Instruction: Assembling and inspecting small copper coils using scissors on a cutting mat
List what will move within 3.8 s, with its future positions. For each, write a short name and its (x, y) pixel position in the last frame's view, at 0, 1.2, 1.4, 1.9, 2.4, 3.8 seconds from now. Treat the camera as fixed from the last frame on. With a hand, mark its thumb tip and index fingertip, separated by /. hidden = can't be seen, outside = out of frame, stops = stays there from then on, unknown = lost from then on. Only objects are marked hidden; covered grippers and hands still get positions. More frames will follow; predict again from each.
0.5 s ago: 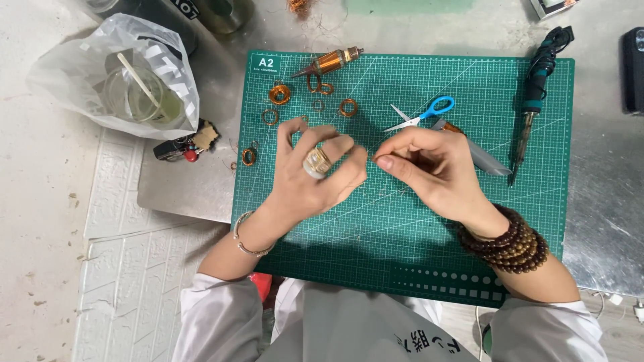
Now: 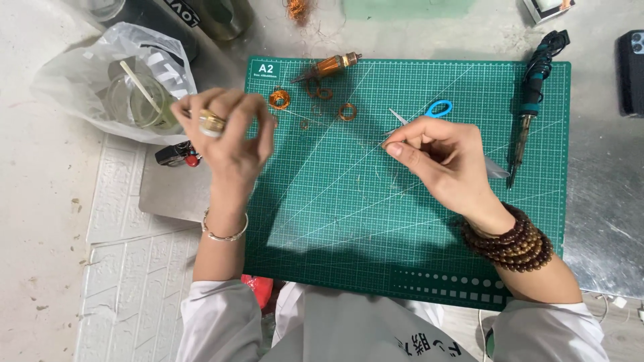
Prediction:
thin copper wire: (384, 147) (379, 148) (380, 145) (395, 139) (375, 148) (396, 120)
left hand: (258, 99)/(262, 102) (373, 147)/(378, 148) (358, 137)/(362, 140) (230, 102)/(233, 94) (351, 150)/(355, 119) (349, 133)/(334, 134)
right hand: (391, 147)/(384, 147) (389, 149)/(385, 147) (393, 147)/(385, 148) (409, 138)/(402, 136) (386, 150)/(380, 145) (444, 103)/(443, 108)

